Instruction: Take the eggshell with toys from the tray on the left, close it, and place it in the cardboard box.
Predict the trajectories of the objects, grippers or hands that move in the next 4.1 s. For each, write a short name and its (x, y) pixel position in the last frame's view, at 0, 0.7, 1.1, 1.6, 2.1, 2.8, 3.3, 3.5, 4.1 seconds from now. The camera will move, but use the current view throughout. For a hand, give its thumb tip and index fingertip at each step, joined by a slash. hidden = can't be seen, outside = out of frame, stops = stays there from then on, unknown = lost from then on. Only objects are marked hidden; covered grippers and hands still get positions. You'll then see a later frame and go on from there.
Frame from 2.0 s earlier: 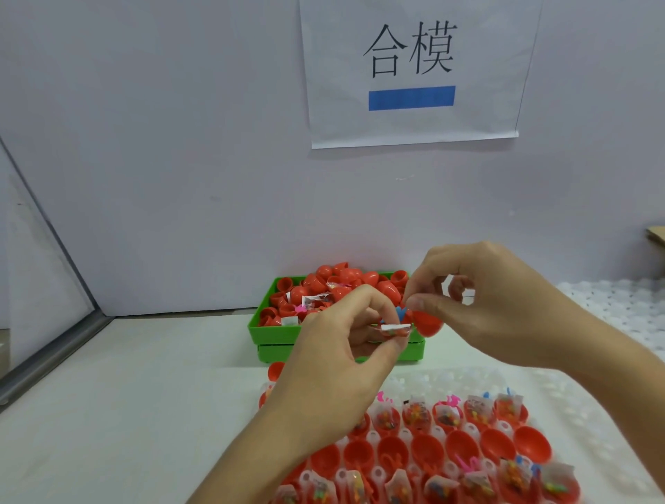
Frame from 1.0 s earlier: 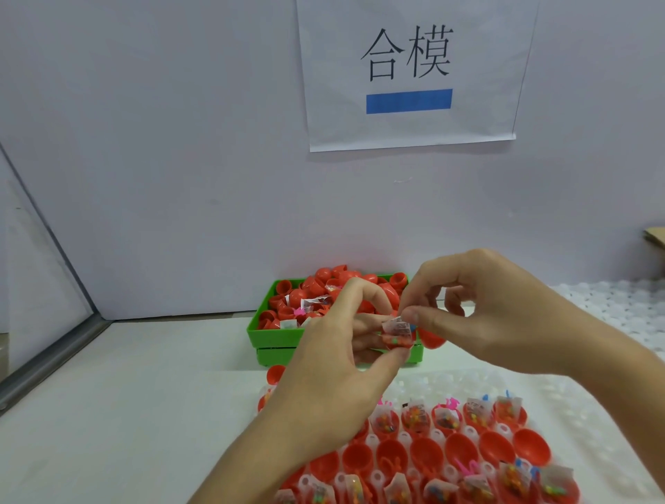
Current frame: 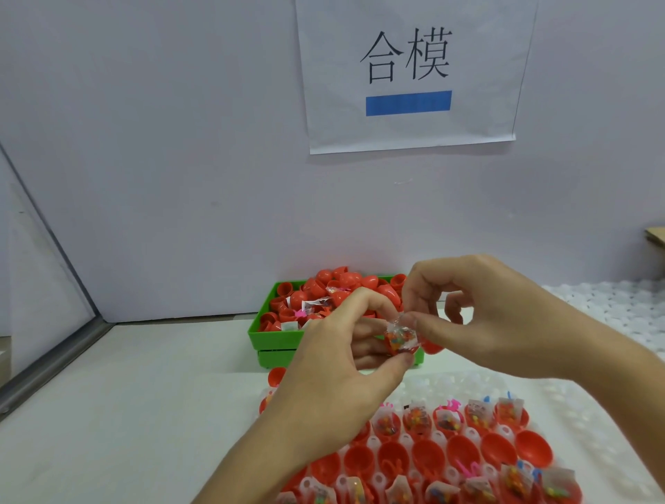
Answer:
red plastic eggshell with toys: (409, 341) (403, 333) (410, 344) (408, 336) (404, 336) (414, 320) (409, 314) (405, 310) (289, 291)
small white paper insert: (402, 334) (399, 322) (397, 331) (397, 331) (393, 316) (392, 308) hidden hidden hidden
left hand: (418, 352)/(406, 323) (413, 345)/(401, 331) (417, 354)/(403, 336) (412, 352)/(400, 347) (409, 352)/(396, 334) (412, 342)/(399, 339) (408, 346)/(378, 328) (404, 342)/(386, 310) (292, 301)/(287, 287)
right hand: (401, 316)/(415, 327) (397, 334)/(390, 328) (420, 329)/(398, 329) (402, 332)/(387, 298) (403, 332)/(377, 349) (429, 312)/(404, 292) (433, 322)/(405, 298) (421, 316)/(397, 292) (334, 362)/(337, 368)

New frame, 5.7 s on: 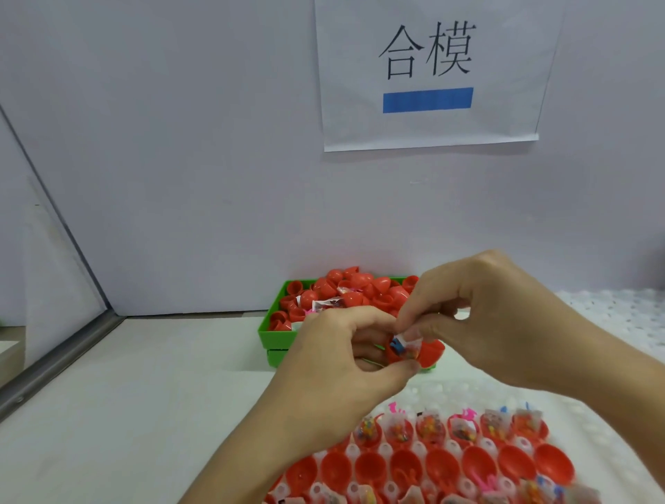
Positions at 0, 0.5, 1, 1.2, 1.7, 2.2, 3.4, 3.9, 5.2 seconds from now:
red plastic eggshell with toys: (415, 350) (409, 347) (415, 335) (413, 324) (407, 320) (399, 308) (390, 307) (395, 296) (382, 299)
small white paper insert: (408, 342) (405, 345) (403, 329) (399, 321) (393, 328) (386, 314) hidden hidden hidden
right hand: (404, 324)/(390, 336) (417, 324)/(381, 322) (422, 291)/(368, 293) (441, 283)/(402, 263) (424, 329)/(402, 293) (406, 328)/(395, 296) (391, 329)/(386, 301) (400, 315)/(396, 290) (392, 314)/(378, 290)

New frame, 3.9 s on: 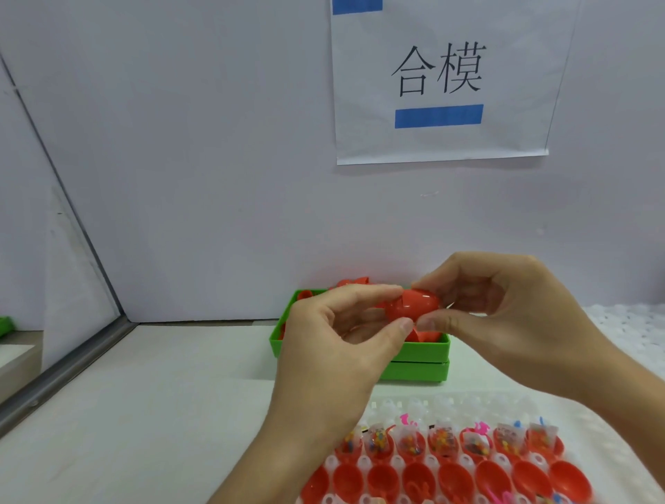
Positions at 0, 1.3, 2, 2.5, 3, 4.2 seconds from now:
red plastic eggshell with toys: (409, 308) (397, 310) (400, 315) (407, 314) (397, 294) (377, 300)
left hand: (413, 323)/(410, 295) (406, 326)/(394, 288) (412, 338)/(409, 284) (410, 306)/(429, 287) (395, 306)/(394, 279) (398, 315)/(370, 297)
right hand: (414, 326)/(411, 301) (405, 325)/(394, 301) (400, 329)/(386, 248) (416, 316)/(386, 262) (406, 303)/(402, 286) (396, 300)/(381, 303)

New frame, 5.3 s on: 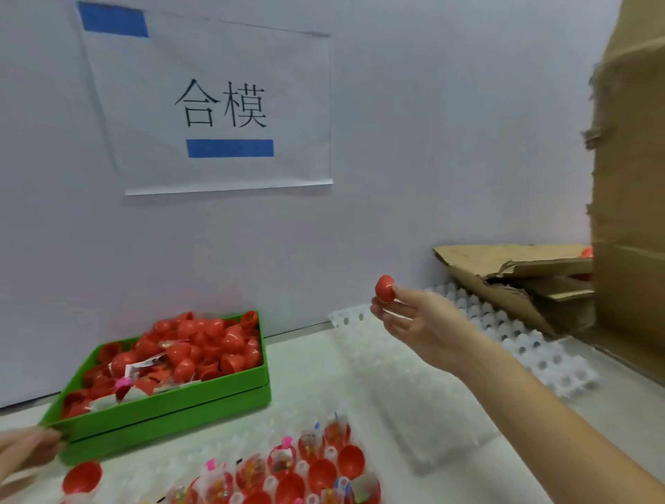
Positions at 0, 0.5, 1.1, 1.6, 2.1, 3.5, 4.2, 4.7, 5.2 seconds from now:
red plastic eggshell with toys: (81, 487) (81, 487) (81, 487) (81, 487) (84, 490) (187, 376) (180, 373) (176, 378) (176, 379)

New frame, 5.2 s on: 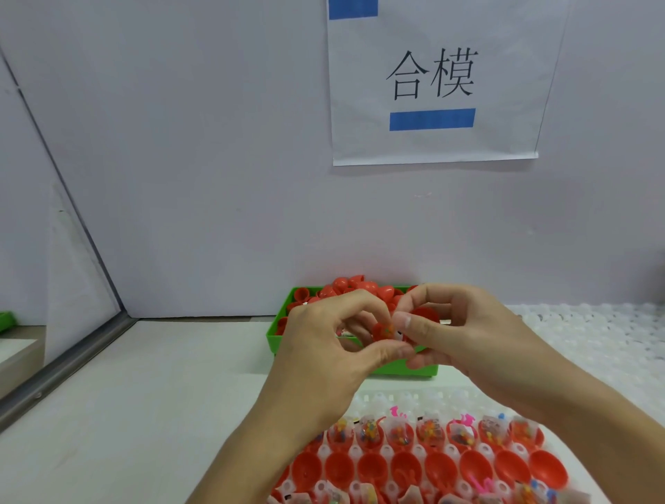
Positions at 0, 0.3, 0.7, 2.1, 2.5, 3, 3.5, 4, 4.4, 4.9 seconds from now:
red plastic eggshell with toys: (400, 326) (404, 326) (402, 324) (397, 324) (398, 320) (394, 319) (394, 317) (397, 315) (394, 315) (398, 311)
left hand: (423, 349)/(398, 327) (401, 328)/(393, 330) (388, 318)/(396, 302) (402, 333)/(380, 312) (393, 318)/(397, 316) (397, 331)/(396, 324) (397, 316)/(394, 297) (396, 316)/(400, 317) (394, 310)/(394, 307) (395, 318)/(395, 318)
right hand: (393, 316)/(393, 327) (402, 314)/(389, 322) (404, 313)/(391, 318) (399, 308)/(395, 321) (412, 305)/(386, 312) (412, 332)/(392, 302) (406, 334)/(391, 304) (408, 332)/(393, 302) (408, 335)/(391, 299) (409, 326)/(394, 297)

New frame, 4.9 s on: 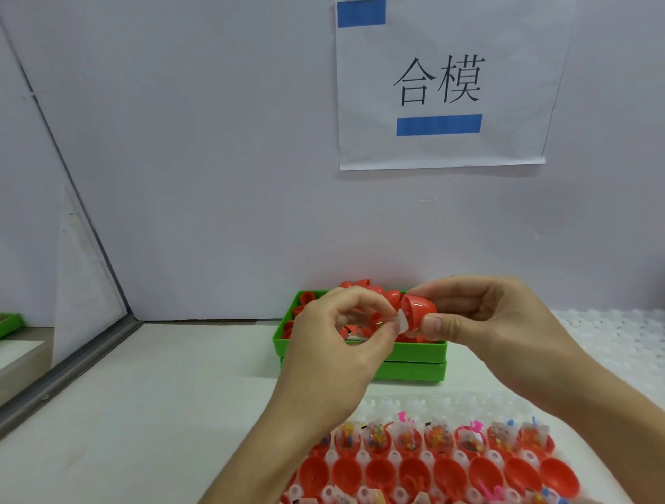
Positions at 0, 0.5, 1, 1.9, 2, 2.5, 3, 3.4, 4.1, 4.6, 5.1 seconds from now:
red plastic eggshell with toys: (408, 315) (406, 308) (404, 308) (398, 319) (398, 319) (398, 320) (398, 323) (398, 327) (394, 330) stops
left hand: (404, 322)/(405, 322) (407, 323)/(403, 294) (410, 326)/(404, 287) (412, 342)/(406, 302) (412, 342)/(405, 301) (412, 343)/(403, 304) (412, 344)/(403, 304) (405, 341)/(405, 304) (405, 347)/(398, 309) (405, 348)/(398, 310) (405, 353)/(396, 313)
right hand: (419, 330)/(403, 301) (412, 325)/(401, 293) (419, 320)/(401, 294) (408, 325)/(396, 300) (407, 325)/(395, 299) (406, 324)/(401, 306) (405, 329)/(398, 311) (408, 330)/(391, 315) (402, 334)/(392, 318) (404, 338)/(394, 323) (404, 342)/(393, 325)

